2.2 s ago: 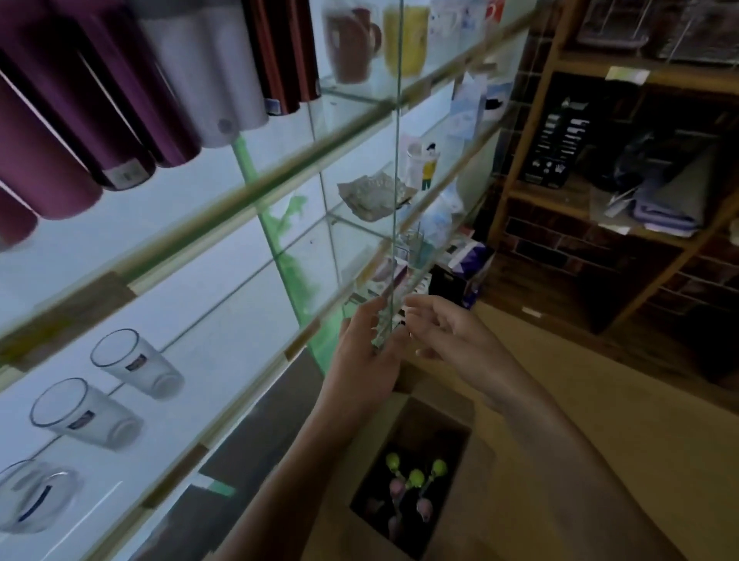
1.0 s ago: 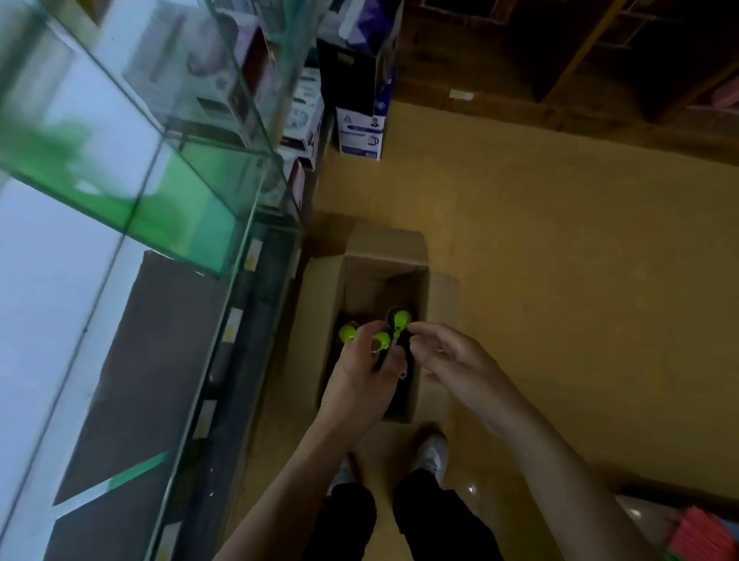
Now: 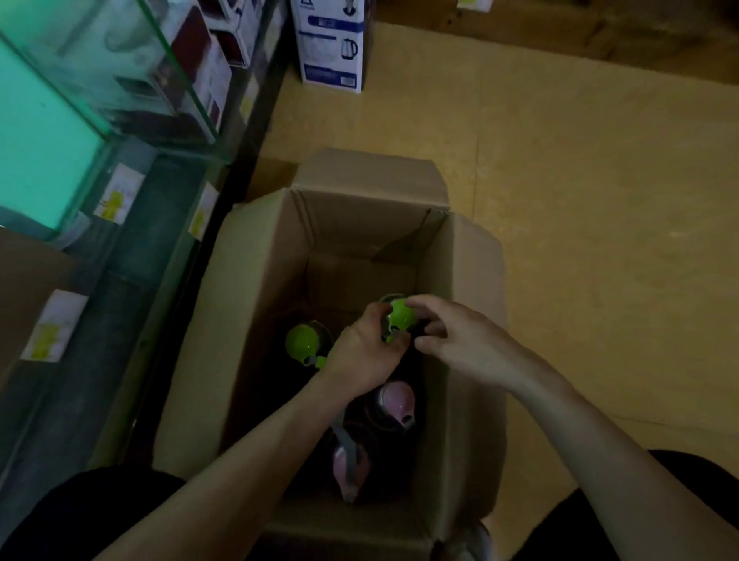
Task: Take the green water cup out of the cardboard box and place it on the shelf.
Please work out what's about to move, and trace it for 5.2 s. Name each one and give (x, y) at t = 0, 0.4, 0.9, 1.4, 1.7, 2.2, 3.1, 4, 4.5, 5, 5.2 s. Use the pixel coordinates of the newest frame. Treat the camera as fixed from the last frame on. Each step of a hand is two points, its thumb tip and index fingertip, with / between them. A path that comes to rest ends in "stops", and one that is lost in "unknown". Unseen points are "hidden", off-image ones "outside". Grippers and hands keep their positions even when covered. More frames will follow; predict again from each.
green water cup with steel lid: (400, 316) (401, 317) (400, 317) (404, 316) (399, 302) (400, 290) (418, 274) (406, 304) (447, 444) hidden hidden
left hand: (406, 331)/(392, 306) (402, 335)/(386, 317) (398, 346)/(388, 327) (394, 325)/(393, 329) (395, 292)/(397, 300) (388, 265)/(393, 273) (384, 251)/(394, 217) (416, 310)/(398, 259) (441, 425)/(410, 324) unknown
right hand: (410, 336)/(400, 294) (417, 322)/(403, 283) (417, 321)/(404, 287) (416, 309)/(404, 276) (416, 302)/(414, 252) (395, 299)/(412, 244) (424, 232)/(415, 212) (420, 260)/(392, 267) (470, 347)/(395, 369) unknown

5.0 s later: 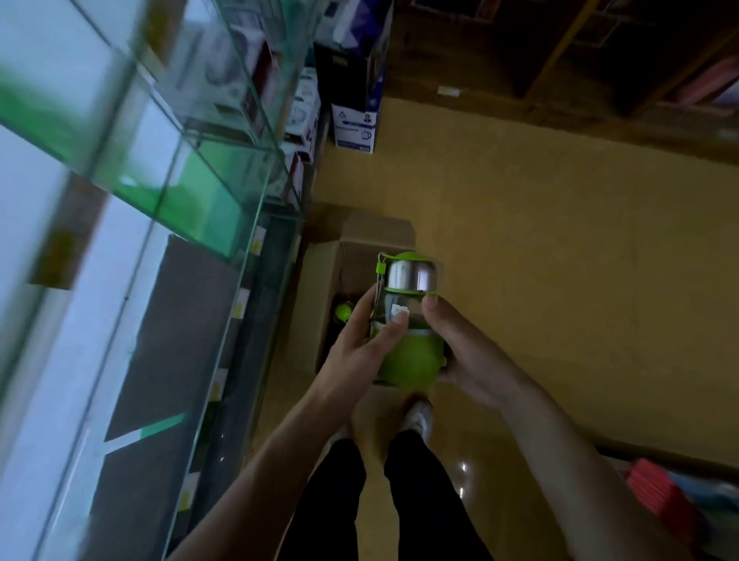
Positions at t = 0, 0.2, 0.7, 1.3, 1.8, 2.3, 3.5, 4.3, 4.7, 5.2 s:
green water cup with steel lid: (409, 322) (414, 314) (432, 281) hidden hidden hidden hidden hidden hidden hidden
left hand: (403, 316)/(397, 284) (413, 306)/(402, 262) (435, 290)/(428, 144) unknown
right hand: (421, 292)/(397, 292) (442, 282)/(404, 273) (541, 198)/(430, 204) unknown

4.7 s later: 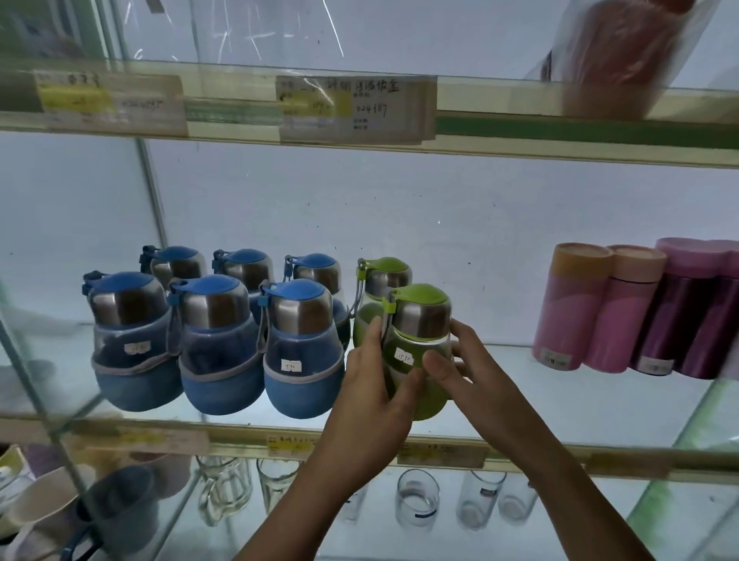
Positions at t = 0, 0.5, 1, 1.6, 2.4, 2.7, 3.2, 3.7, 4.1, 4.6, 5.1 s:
green water cup with steel lid: (417, 353) (412, 352) (394, 353) (390, 350) (369, 351) (369, 351) hidden hidden hidden hidden hidden
left hand: (424, 359)/(398, 305) (418, 395)/(368, 314) (394, 402)/(361, 328) (401, 407)/(382, 361) (651, 503)/(647, 423) outside outside outside outside outside outside
right hand: (431, 352)/(432, 311) (415, 363)/(428, 314) (395, 368)/(411, 313) (390, 367)/(411, 313) (643, 465)/(630, 420) outside outside outside outside outside outside

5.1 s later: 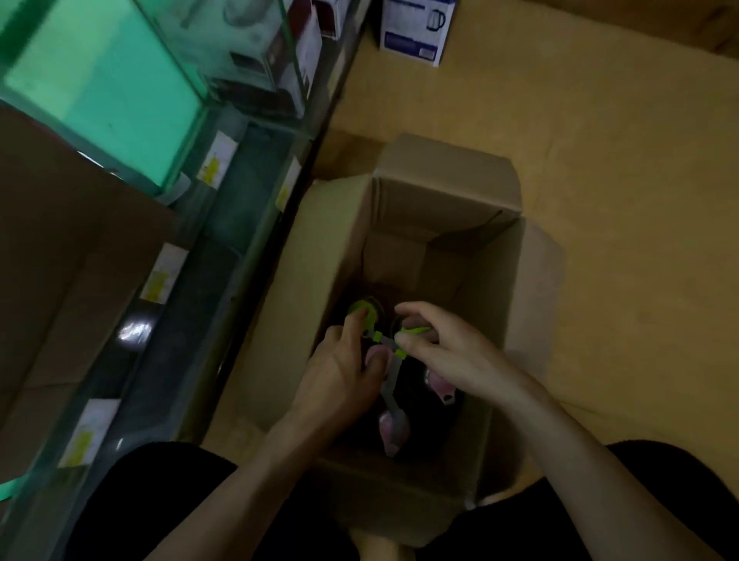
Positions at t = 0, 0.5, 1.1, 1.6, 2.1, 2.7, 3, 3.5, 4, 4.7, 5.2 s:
green water cup with steel lid: (365, 315) (364, 316) (366, 313) (373, 304) (389, 296) (400, 297) (406, 295) (406, 289) (406, 294) (423, 401) hidden
left hand: (382, 343)/(365, 303) (378, 326)/(346, 295) (377, 322)/(345, 293) (378, 311)/(352, 285) (373, 283)/(371, 261) (370, 251)/(381, 237) (378, 253)/(392, 251) (413, 286)/(405, 252) (406, 287)/(399, 271) (426, 385)/(409, 351) unknown
right hand: (396, 331)/(393, 303) (386, 319)/(381, 293) (397, 322)/(395, 298) (400, 314)/(399, 290) (399, 308)/(403, 261) (395, 289)/(402, 253) (403, 271)/(406, 249) (436, 239)/(402, 247) (426, 264)/(394, 268) (442, 357)/(405, 365) unknown

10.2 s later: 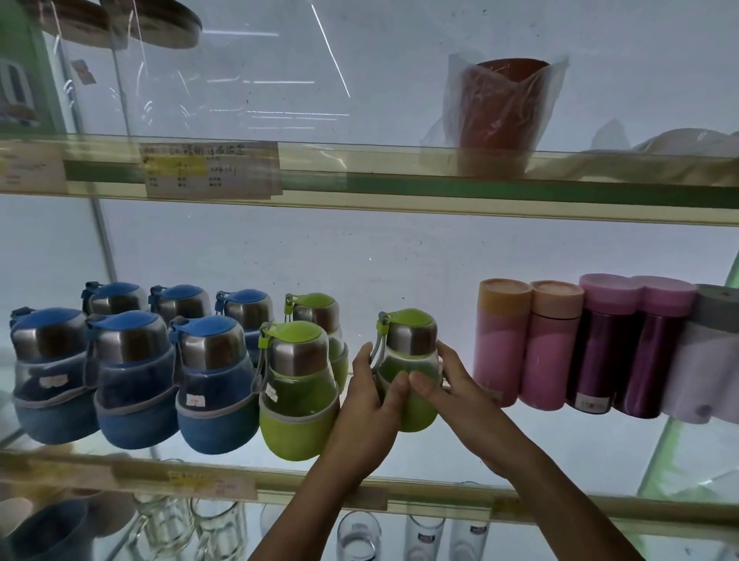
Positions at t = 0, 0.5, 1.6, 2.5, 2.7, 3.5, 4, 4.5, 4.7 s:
green water cup with steel lid: (408, 370) (402, 360) (381, 352) (378, 350) (378, 350) (378, 350) hidden hidden hidden
left hand: (405, 368)/(372, 331) (395, 370)/(360, 344) (397, 401)/(364, 356) (415, 396)/(410, 387) (440, 400)/(432, 361) (623, 480)/(623, 424) outside outside outside
right hand: (411, 373)/(420, 333) (395, 393)/(413, 334) (387, 384)/(402, 347) (425, 409)/(419, 375) (444, 401)/(439, 370) (641, 509)/(635, 463) outside outside outside

